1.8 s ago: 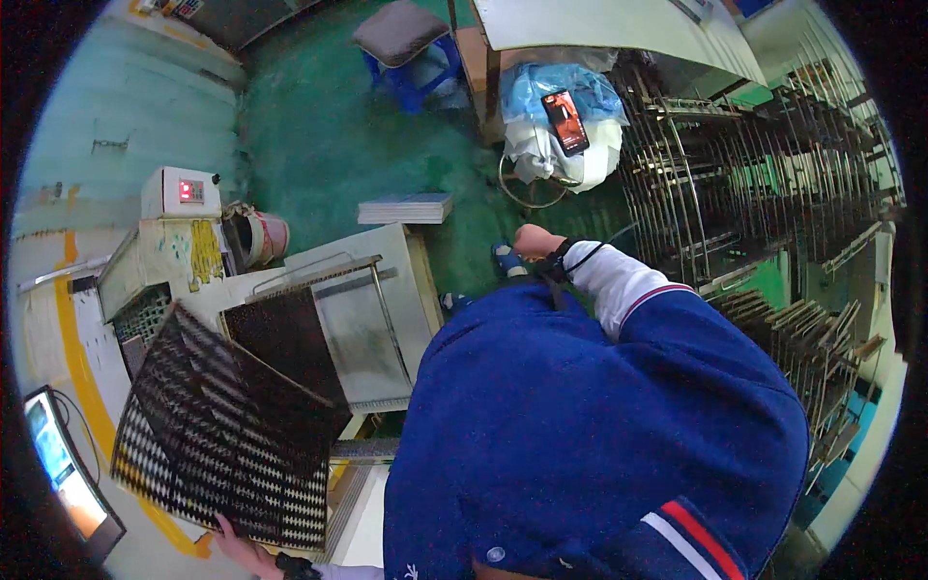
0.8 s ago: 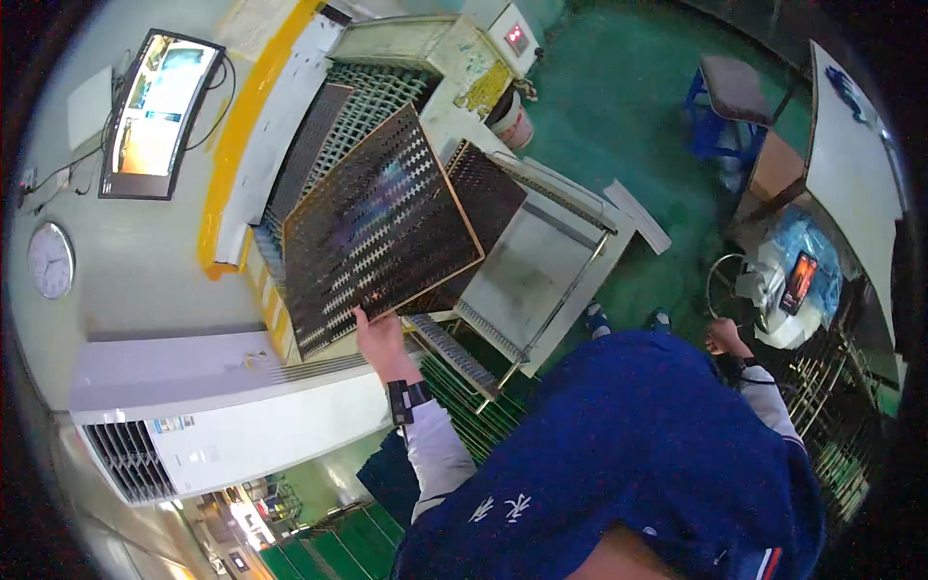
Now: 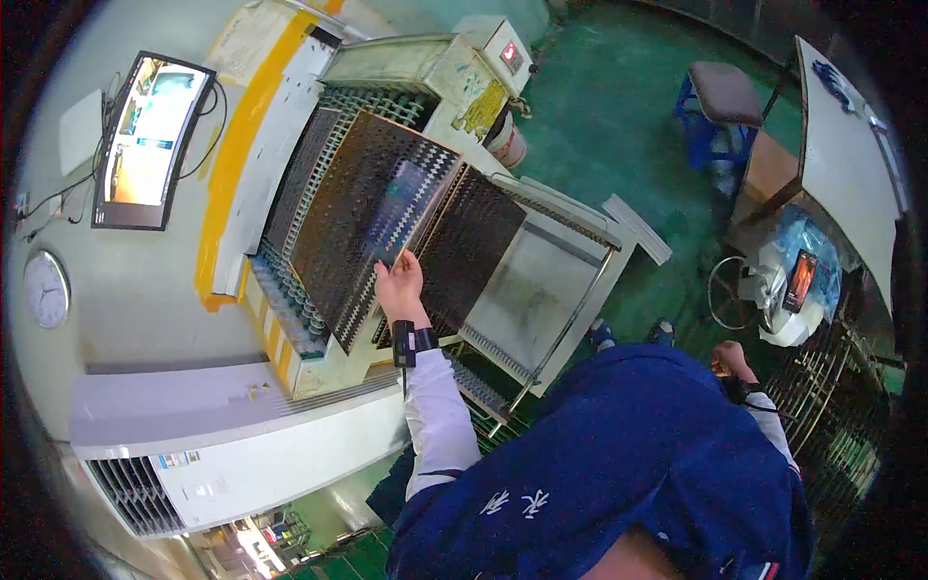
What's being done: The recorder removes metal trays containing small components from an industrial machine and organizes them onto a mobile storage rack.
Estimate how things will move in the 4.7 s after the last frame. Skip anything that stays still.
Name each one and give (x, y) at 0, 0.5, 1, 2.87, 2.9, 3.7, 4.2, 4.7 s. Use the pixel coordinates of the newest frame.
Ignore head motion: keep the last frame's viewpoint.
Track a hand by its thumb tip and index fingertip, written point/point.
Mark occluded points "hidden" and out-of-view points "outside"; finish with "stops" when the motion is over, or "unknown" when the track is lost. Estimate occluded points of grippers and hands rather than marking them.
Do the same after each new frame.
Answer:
dark perforated panel: (368, 222) (373, 200) (379, 190) (412, 185) stops
left hand: (378, 265)/(390, 255) (370, 249)/(381, 239) (358, 243)/(373, 227) (428, 272)/(411, 255) (429, 272)/(412, 256) (425, 264)/(415, 258) stops
right hand: (715, 349)/(717, 351) (707, 366)/(711, 362) (706, 357)/(704, 358) (706, 352)/(709, 355) (706, 354)/(708, 357) (716, 367)/(713, 369) stops

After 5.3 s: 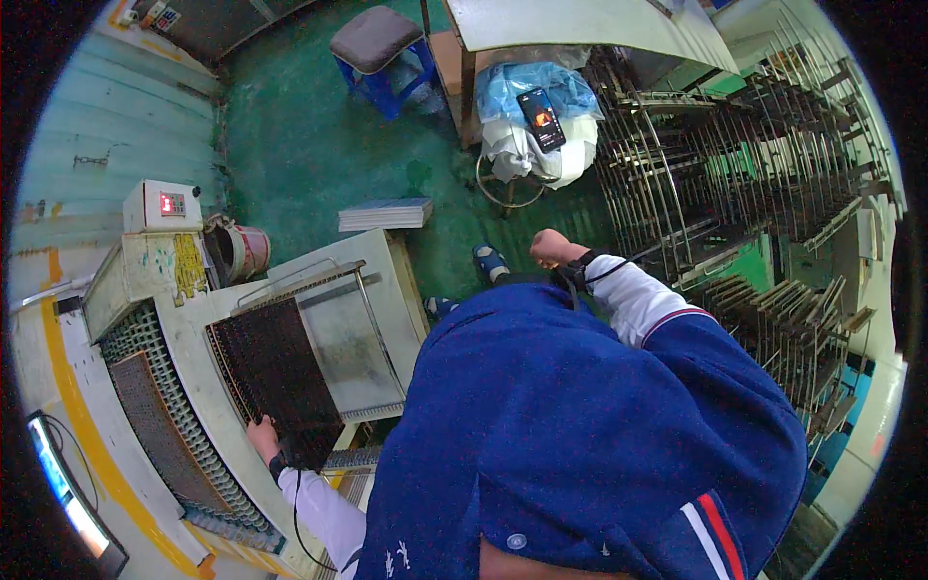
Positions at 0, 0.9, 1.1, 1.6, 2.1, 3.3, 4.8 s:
dark perforated panel: (276, 380) (276, 380) (276, 380) (276, 380) (276, 380) (245, 404) (212, 447)
left hand: (266, 416)/(260, 421) (265, 417)/(258, 420) (265, 418)/(259, 421) (266, 417)/(259, 419) (264, 418)/(259, 422) (234, 440)/(232, 444) (256, 480)/(255, 471)
right hand: (535, 252)/(537, 256) (533, 252)/(536, 258) (532, 252)/(535, 259) (534, 253)/(534, 256) (535, 254)/(535, 256) (532, 250)/(536, 250) (515, 233)/(521, 232)

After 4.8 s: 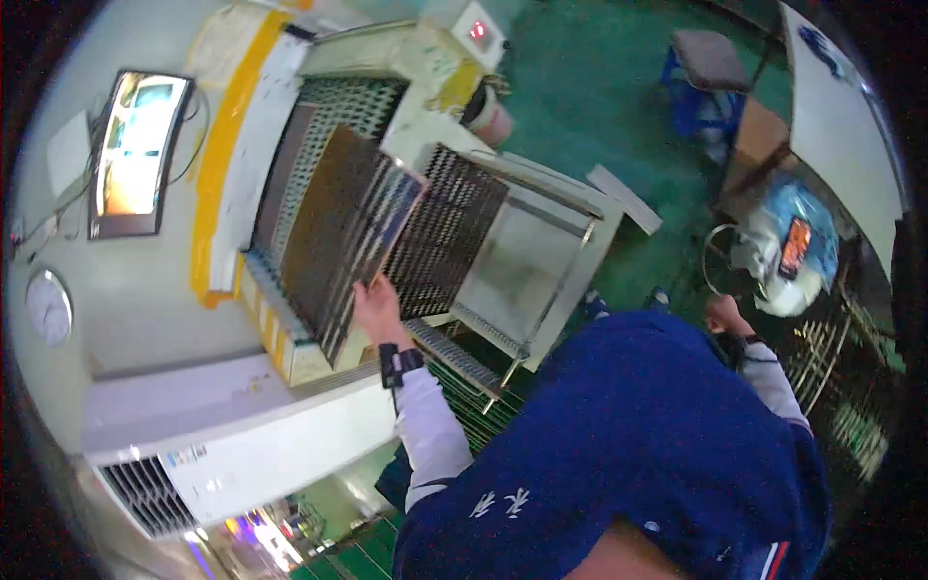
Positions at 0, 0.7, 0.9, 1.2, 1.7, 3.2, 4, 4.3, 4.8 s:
dark perforated panel: (348, 232) (340, 213) (338, 208) (340, 204) (331, 215) (307, 184) stops
left hand: (360, 286)/(366, 280) (360, 244)/(371, 234) (360, 236)/(370, 226) (356, 231)/(365, 222) (353, 226)/(374, 225) (409, 245)/(402, 239) stops
right hand: (707, 308)/(711, 312) (709, 311)/(712, 321) (712, 314)/(714, 324) (710, 321)/(712, 326) (703, 327)/(706, 326) (695, 332)/(694, 336) stops

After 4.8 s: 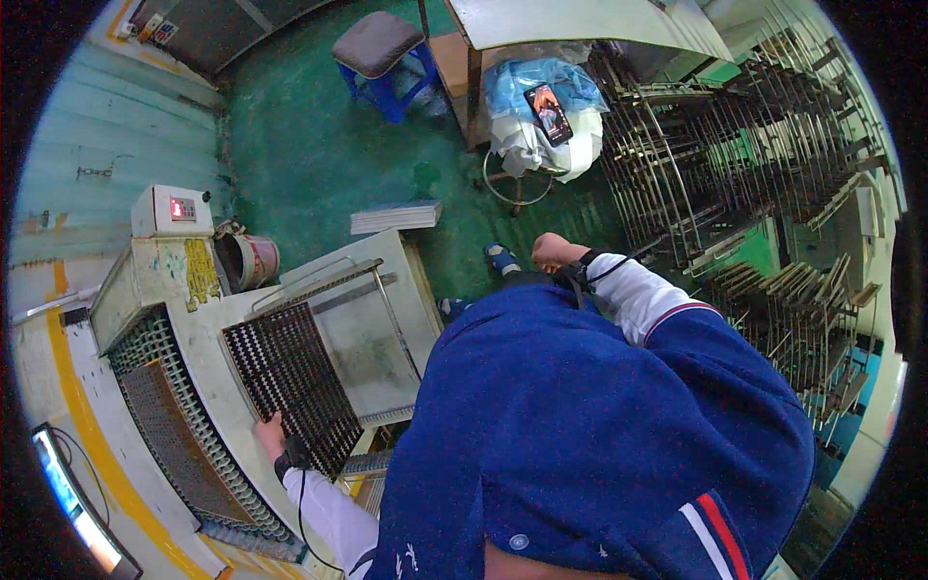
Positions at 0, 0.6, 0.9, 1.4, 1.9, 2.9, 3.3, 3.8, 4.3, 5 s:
dark perforated panel: (293, 386) (293, 386) (293, 386) (265, 407) (225, 459) (244, 444) (236, 450) (218, 439) (207, 439) (198, 433)
left hand: (280, 410)/(268, 417) (279, 410)/(266, 412) (278, 410)/(268, 413) (243, 440)/(238, 443) (245, 544)/(246, 533) (298, 505)/(290, 494) (286, 487)/(277, 475) (257, 452)/(252, 436) (250, 456)/(245, 435) (239, 451)/(233, 431)
right hand: (538, 262)/(541, 264) (547, 261)/(549, 263) (547, 258)/(551, 263) (544, 254)/(546, 256) (527, 244)/(532, 248) (529, 223)/(538, 225) (527, 223)/(537, 222) (547, 238)/(549, 231) (539, 245)/(542, 244) (541, 246)/(542, 245)

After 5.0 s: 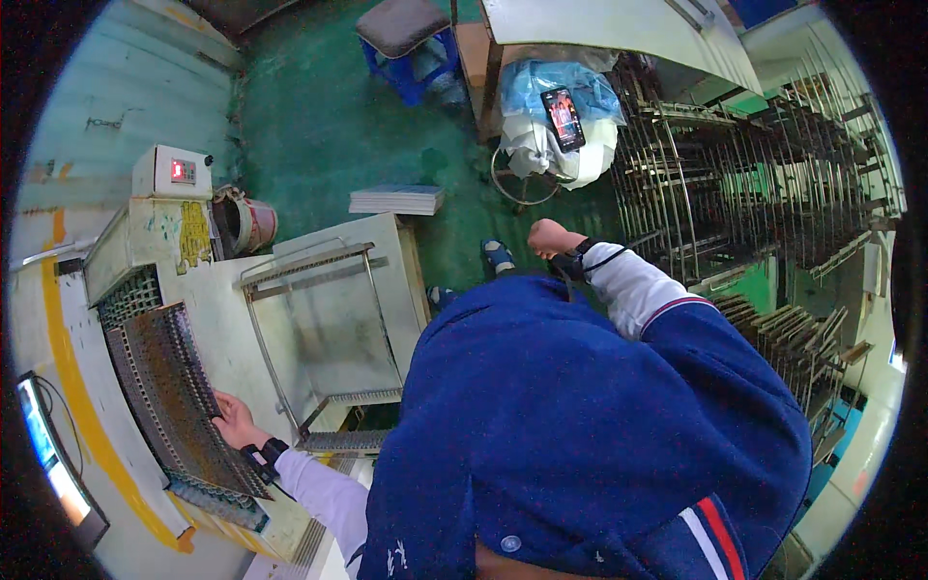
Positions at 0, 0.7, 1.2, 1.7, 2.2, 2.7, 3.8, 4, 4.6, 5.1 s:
left hand: (213, 419)/(209, 400) (207, 420)/(205, 398) (209, 422)/(207, 404) (220, 413)/(218, 398) (332, 348)/(335, 341) (383, 344)/(378, 346) (403, 405)/(415, 407) (400, 405)/(413, 405) (402, 397)/(417, 403) (395, 415)/(409, 419)
right hand: (533, 250)/(535, 249) (534, 253)/(535, 255) (531, 252)/(535, 257) (533, 252)/(538, 258) (531, 252)/(540, 251) (555, 257)/(559, 260) (531, 233)/(537, 238) (529, 232)/(536, 236) (516, 232)/(522, 233) (455, 232)/(460, 232)

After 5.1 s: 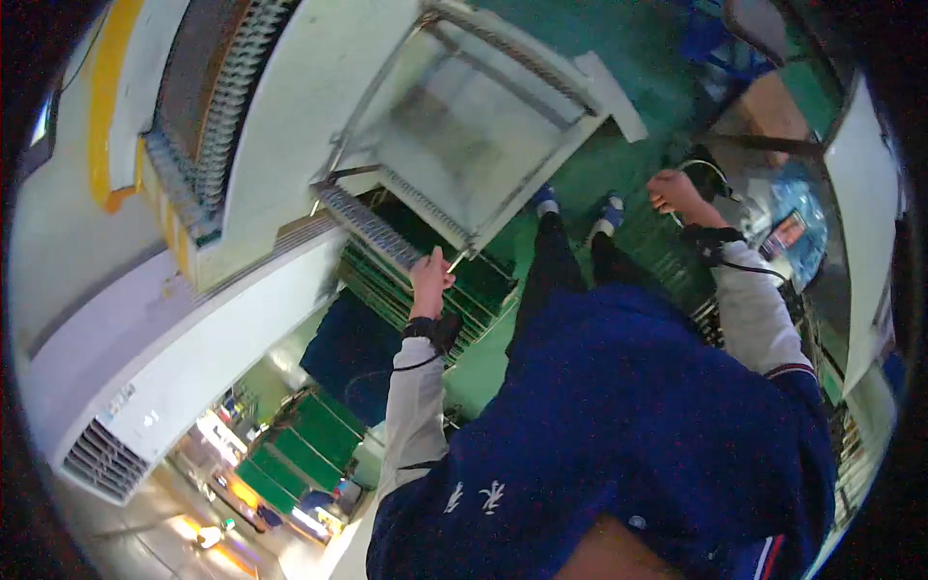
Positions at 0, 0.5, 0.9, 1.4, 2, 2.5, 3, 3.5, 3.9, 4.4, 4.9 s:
slotted metal rack: (442, 152) (442, 152) (459, 146) (468, 156) (467, 155) (467, 151) (462, 159) (616, 211) (772, 411) (773, 466) (776, 446)
left hand: (436, 250)/(443, 264) (331, 181)/(324, 178) (340, 151)/(335, 147) (343, 144)/(343, 143) (346, 140)/(343, 140) (342, 144)/(340, 156) (362, 240)/(374, 241) (401, 208)/(415, 200) (756, 307)/(749, 273) (839, 418)/(838, 417) (834, 407)/(833, 405)
right hand: (648, 182)/(649, 187) (557, 80)/(569, 80) (584, 99)/(592, 115) (597, 116)/(604, 129) (598, 115)/(601, 129) (594, 110)/(600, 126) (568, 93)/(582, 104) (738, 265)/(728, 268) (737, 464)/(729, 457) (702, 504)/(699, 499) (715, 481)/(710, 478)

